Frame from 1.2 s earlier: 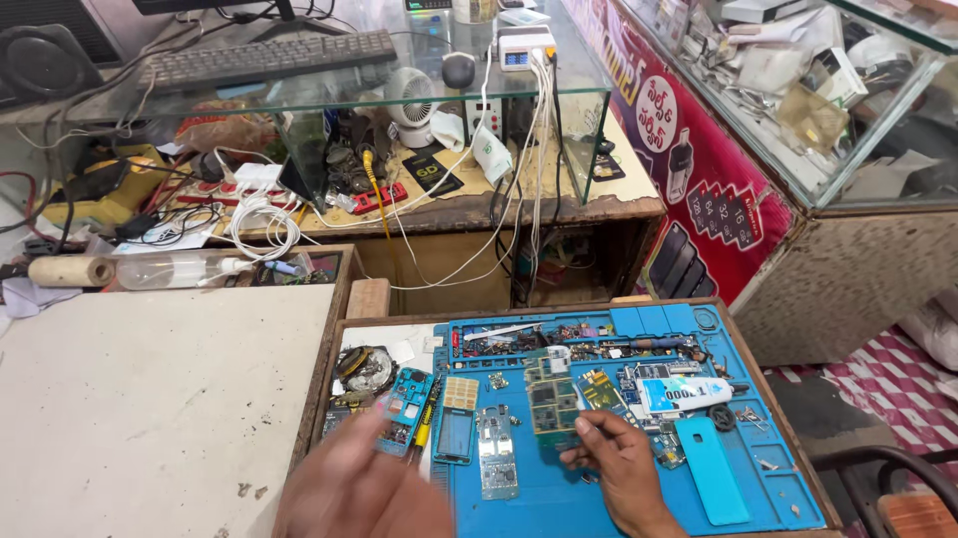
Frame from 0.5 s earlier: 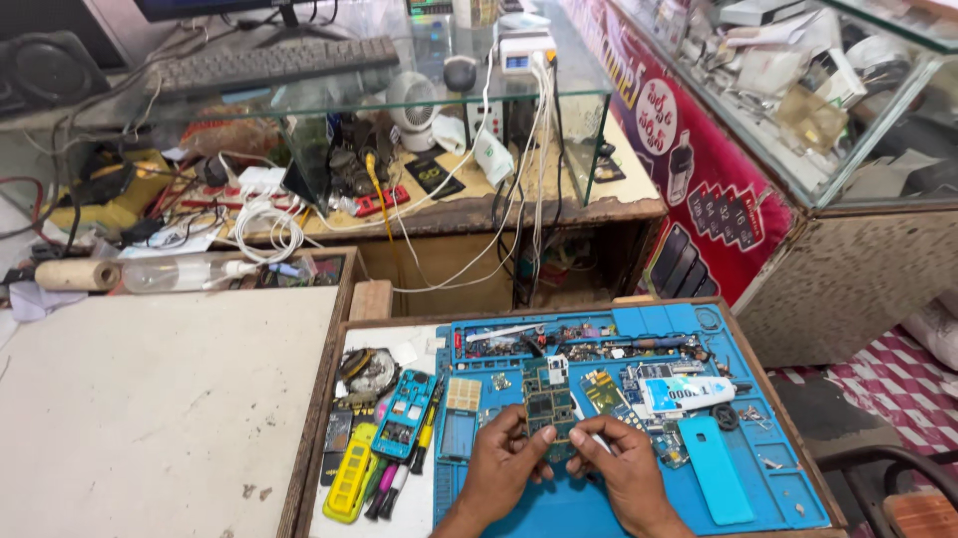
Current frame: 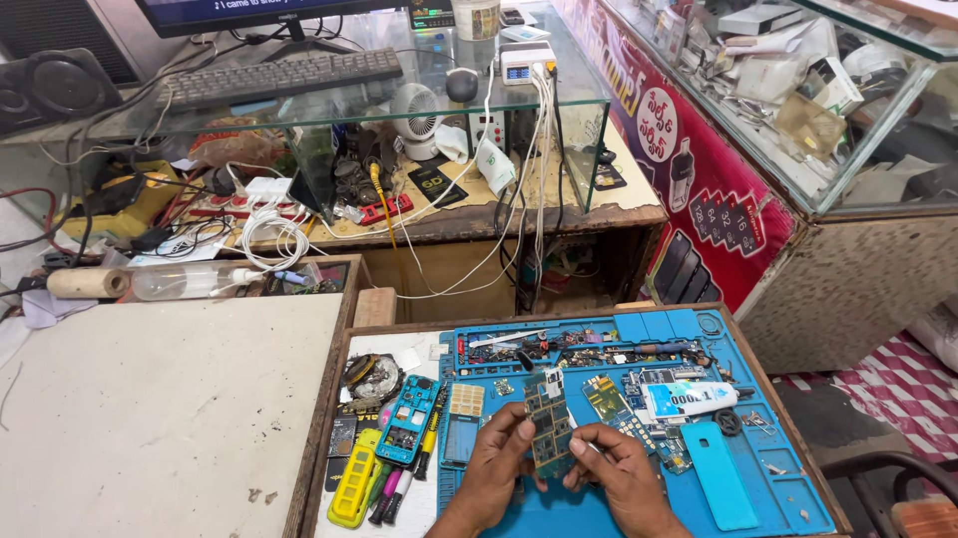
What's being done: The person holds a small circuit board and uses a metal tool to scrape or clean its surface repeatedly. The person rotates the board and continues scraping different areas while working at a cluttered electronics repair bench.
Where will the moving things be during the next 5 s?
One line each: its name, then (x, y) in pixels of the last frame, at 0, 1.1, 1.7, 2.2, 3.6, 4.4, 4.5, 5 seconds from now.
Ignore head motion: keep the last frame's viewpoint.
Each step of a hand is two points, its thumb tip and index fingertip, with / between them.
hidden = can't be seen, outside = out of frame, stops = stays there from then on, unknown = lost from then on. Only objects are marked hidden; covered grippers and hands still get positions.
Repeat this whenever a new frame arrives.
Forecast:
small green circuit board: (548, 420) (491, 401) (513, 428) (503, 418) (503, 408) (518, 414) (487, 398) (493, 405)
thin dark brush-like cleaning tool: hidden (568, 417) (556, 423) (579, 412) (552, 434) (563, 441) (541, 442) (531, 442)
left hand: (529, 424)/(546, 418) (475, 394)/(476, 367) (481, 400)/(530, 406) (476, 401)/(496, 369) (503, 416)/(500, 375) (510, 421)/(525, 395) (478, 404)/(491, 379) (464, 397)/(500, 377)
right hand: (578, 446)/(566, 447) (585, 448)/(578, 413) (575, 447)/(564, 410) (589, 439)/(584, 404) (564, 461)/(552, 419) (569, 461)/(561, 421) (559, 471)/(547, 432) (554, 477)/(543, 439)

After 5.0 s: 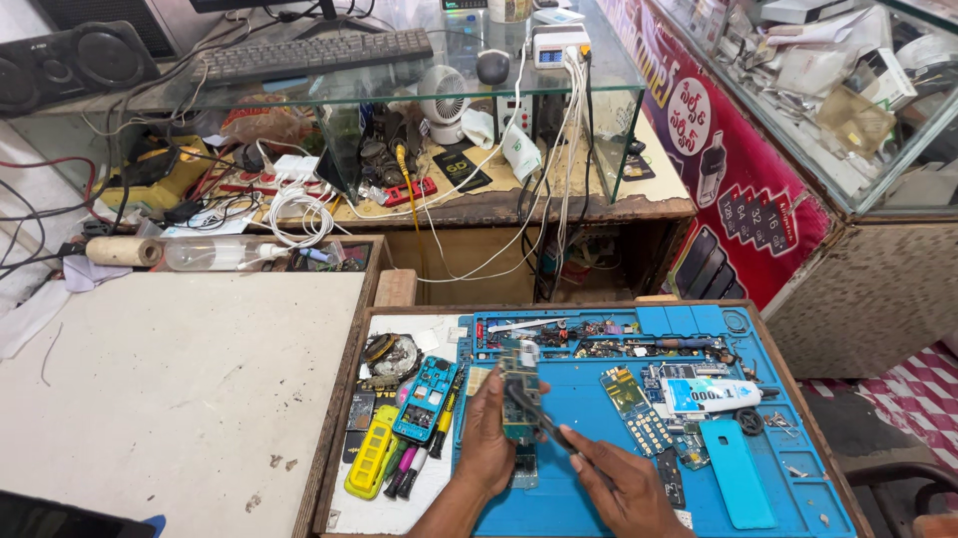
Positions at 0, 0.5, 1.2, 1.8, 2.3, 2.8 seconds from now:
small green circuit board: (519, 390) (547, 407) (516, 394) (505, 389) (506, 389) (531, 397)
thin dark brush-like cleaning tool: (554, 430) (596, 404) (552, 444) (558, 441) (565, 432) (564, 431)
left hand: (492, 381)/(526, 364) (519, 388)/(560, 393) (483, 376)/(528, 377) (473, 374)/(518, 374) (475, 372)/(518, 372) (499, 379)/(547, 390)
right hand: (576, 466)/(566, 428) (605, 434)/(604, 395) (574, 471)/(561, 433) (573, 472)/(560, 432) (583, 458)/(571, 421) (581, 461)/(570, 421)

